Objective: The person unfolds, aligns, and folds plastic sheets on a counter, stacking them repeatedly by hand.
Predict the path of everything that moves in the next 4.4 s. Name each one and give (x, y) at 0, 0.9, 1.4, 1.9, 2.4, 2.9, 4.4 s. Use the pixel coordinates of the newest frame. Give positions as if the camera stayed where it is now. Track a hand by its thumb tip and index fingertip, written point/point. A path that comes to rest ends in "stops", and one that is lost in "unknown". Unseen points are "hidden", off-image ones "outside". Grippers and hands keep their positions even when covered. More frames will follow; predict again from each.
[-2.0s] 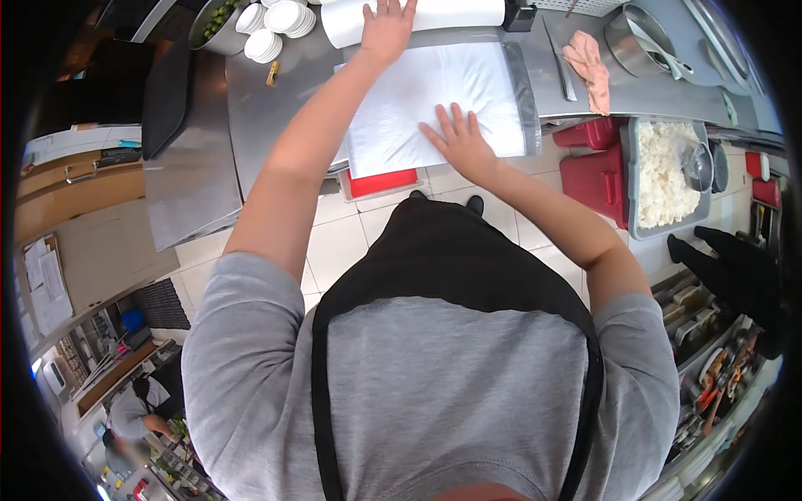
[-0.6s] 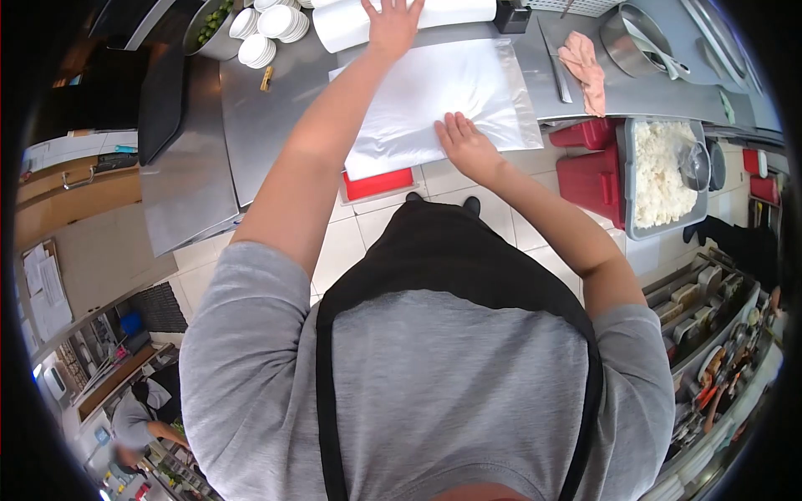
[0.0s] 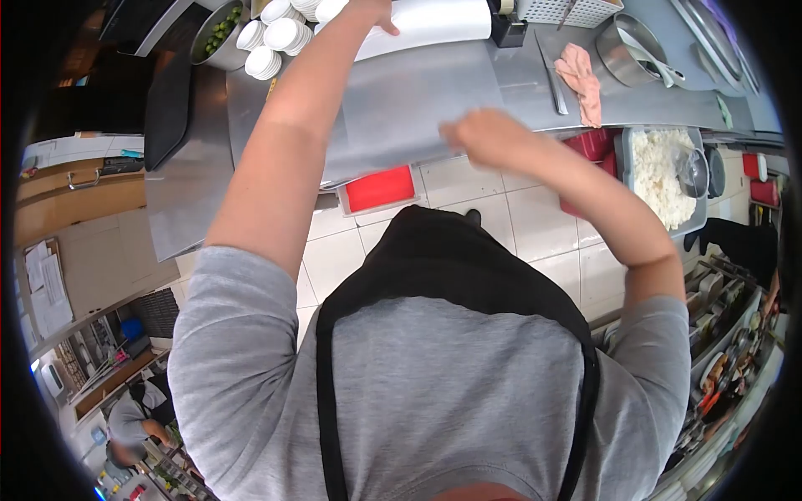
folded stack of translucent plastic sheets: (432, 145) (425, 141) (429, 117) (430, 115) (451, 192) (424, 115) (442, 129)
left hand: (388, 39)/(378, 16) (409, 47)/outside (398, 38)/(387, 15) (409, 38)/(421, 10) (402, 37)/outside (399, 27)/(392, 6) (411, 32)/(424, 4)
right hand: (465, 140)/(453, 133) (458, 181)/(444, 160) (461, 93)/(441, 68) (450, 157)/(430, 130) (486, 224)/(478, 214) (432, 88)/(427, 61) (466, 170)/(444, 137)

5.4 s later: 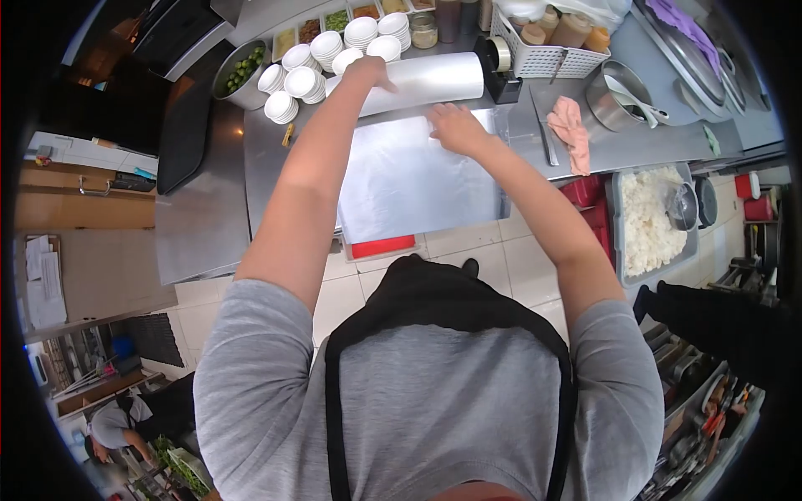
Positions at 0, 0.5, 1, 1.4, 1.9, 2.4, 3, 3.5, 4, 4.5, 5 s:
folded stack of translucent plastic sheets: (422, 174) (422, 176) (440, 218) (423, 177) (426, 190) (428, 174) (429, 177) (445, 211) (432, 180) (435, 212) (430, 170)
left hand: (392, 92)/(378, 69) (420, 93)/(429, 56) (395, 97)/(386, 53) (398, 97)/(394, 69) (417, 98)/(418, 46) (403, 92)/(392, 60) (417, 90)/(418, 51) (400, 95)/(378, 56) (402, 92)/(396, 65) (423, 99)/(410, 51) (404, 94)/(396, 60)
right hand: (435, 136)/(431, 119) (446, 213)/(431, 191) (484, 218)/(465, 208) (436, 167)/(432, 134) (455, 225)/(445, 208) (457, 141)/(445, 122) (456, 208)/(444, 186) (490, 216)/(470, 201) (444, 202)/(433, 165) (466, 245)/(456, 230) (455, 134)/(438, 113)

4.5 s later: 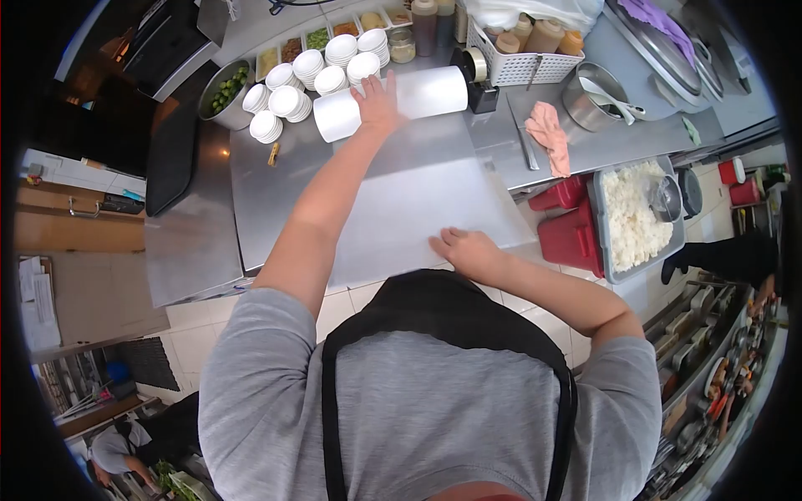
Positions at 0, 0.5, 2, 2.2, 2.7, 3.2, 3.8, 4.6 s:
folded stack of translucent plastic sheets: (420, 222) (413, 181) (419, 192) (422, 191) (429, 251) (419, 196) (427, 220) (427, 188)
left hand: (403, 113)/(389, 67) (385, 109)/(376, 76) (380, 112)/(379, 79) (389, 103)/(396, 76) (395, 112)/(382, 69) (389, 111)/(384, 73) (391, 113)/(392, 70) (394, 112)/(403, 87)
right hand: (452, 252)/(441, 239) (435, 145)/(418, 126) (418, 201)/(409, 169) (435, 232)/(415, 209) (472, 268)/(457, 261) (419, 163)/(410, 141) (449, 251)/(440, 242) (429, 226)/(410, 189)

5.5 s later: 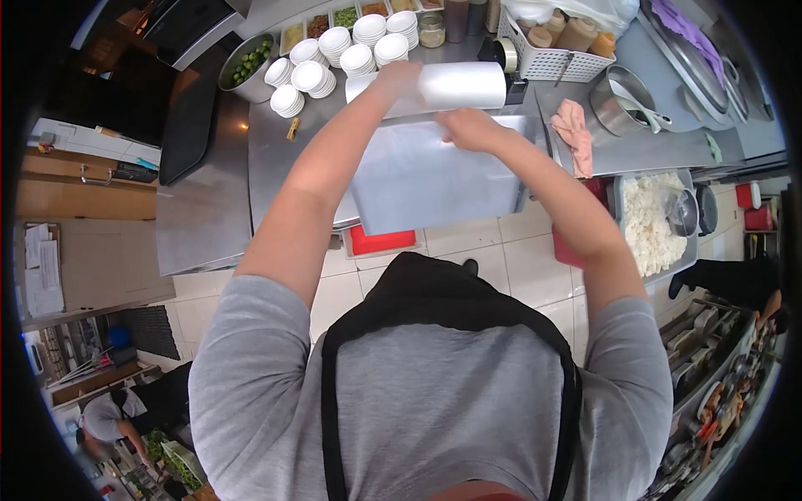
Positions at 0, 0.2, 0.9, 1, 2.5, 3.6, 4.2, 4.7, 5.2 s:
folded stack of translucent plastic sheets: (440, 173) (437, 176) (452, 235) (453, 234) (441, 175) (448, 222) (446, 184) (439, 238) (429, 173)
left hand: (419, 99)/(418, 65) (419, 100)/(421, 67) (427, 89)/(420, 52) (422, 88)/(416, 52) (413, 94)/(411, 52) (419, 86)/(403, 50) (422, 89)/(430, 61) (432, 93)/(413, 48) (413, 87)/(393, 69)
right hand: (450, 140)/(438, 123) (432, 142)/(424, 121) (482, 270)/(465, 255) (485, 253)/(466, 241) (455, 149)/(441, 133) (486, 230)/(467, 217) (460, 224)/(442, 189) (479, 271)/(464, 254) (441, 137)/(436, 114)

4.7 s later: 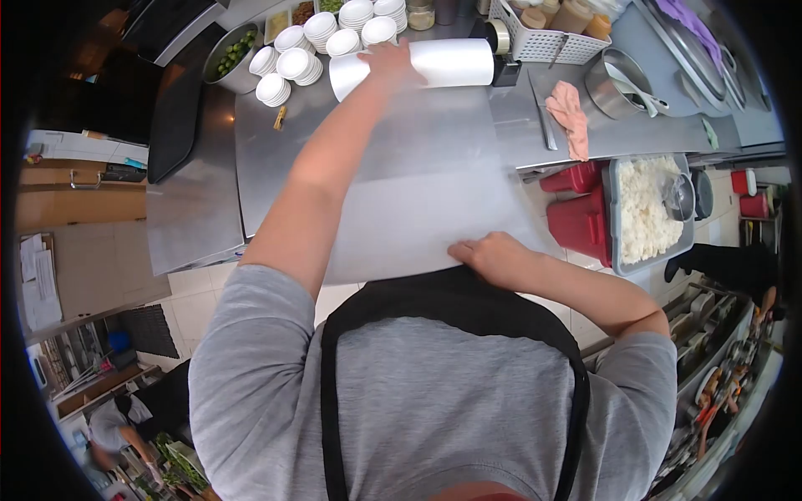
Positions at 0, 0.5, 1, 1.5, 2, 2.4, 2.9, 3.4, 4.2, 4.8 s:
folded stack of translucent plastic sheets: (432, 224) (421, 157) (425, 164) (422, 166) (418, 157) (426, 210) (418, 159) (420, 165) (425, 166) (430, 199)
left hand: (422, 76)/(402, 30) (402, 70)/(381, 53) (425, 72)/(425, 31) (395, 74)/(380, 46) (398, 76)/(403, 48) (392, 76)/(388, 41) (383, 79)/(381, 46) (412, 78)/(409, 37) (400, 65)/(387, 49) (428, 81)/(414, 32)
right hand: (475, 258)/(459, 241) (432, 120)/(427, 97) (451, 201)/(439, 179) (454, 158)/(439, 138) (434, 194)/(416, 162) (461, 242)/(456, 236) (425, 122)/(415, 101) (445, 201)/(429, 179) (437, 135)/(432, 110) (463, 237)/(453, 223)

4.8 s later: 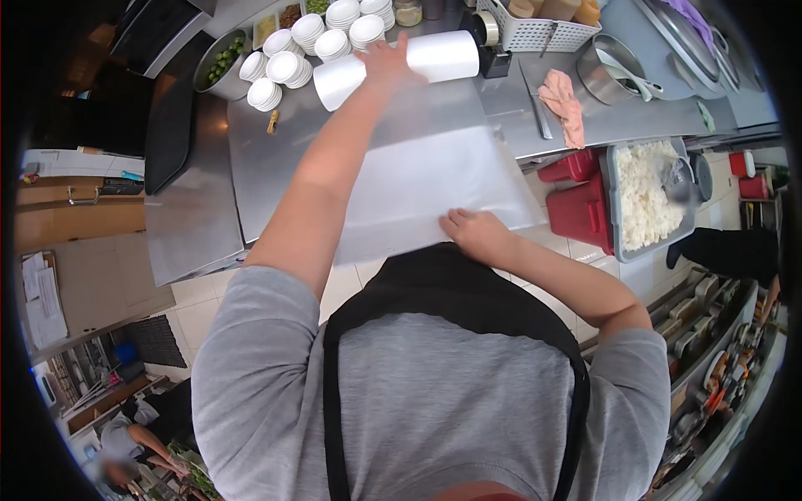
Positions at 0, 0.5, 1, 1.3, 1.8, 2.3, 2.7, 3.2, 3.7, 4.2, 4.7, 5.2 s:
white roll of plastic bags: (396, 65) (376, 64) (376, 68) (379, 64) (384, 63) (382, 62) (383, 59) (385, 63) (391, 63) (395, 65) (393, 62) (393, 58)
folded stack of translucent plastic sheets: (426, 194) (416, 160) (400, 157) (410, 190) (410, 154) (414, 156) (431, 228) (413, 159) (417, 190) (416, 154) (421, 158) (430, 207)
left hand: (418, 76)/(401, 28) (377, 77)/(361, 45) (390, 76)/(389, 39) (395, 78)/(382, 31) (387, 73)/(375, 42) (393, 76)/(394, 35) (387, 69)/(370, 41) (384, 74)/(381, 44) (401, 71)/(392, 29) (393, 77)/(385, 44) (393, 67)/(402, 42) (385, 71)/(384, 36)
right hand: (461, 231)/(451, 218) (419, 136)/(412, 130) (427, 188)/(410, 164) (445, 221)/(430, 200) (428, 113)/(417, 90) (437, 193)/(421, 171) (474, 239)/(458, 234) (417, 149)/(404, 114) (450, 226)/(437, 207) (432, 117)/(417, 93) (432, 195)/(423, 179) (471, 213)/(451, 204)

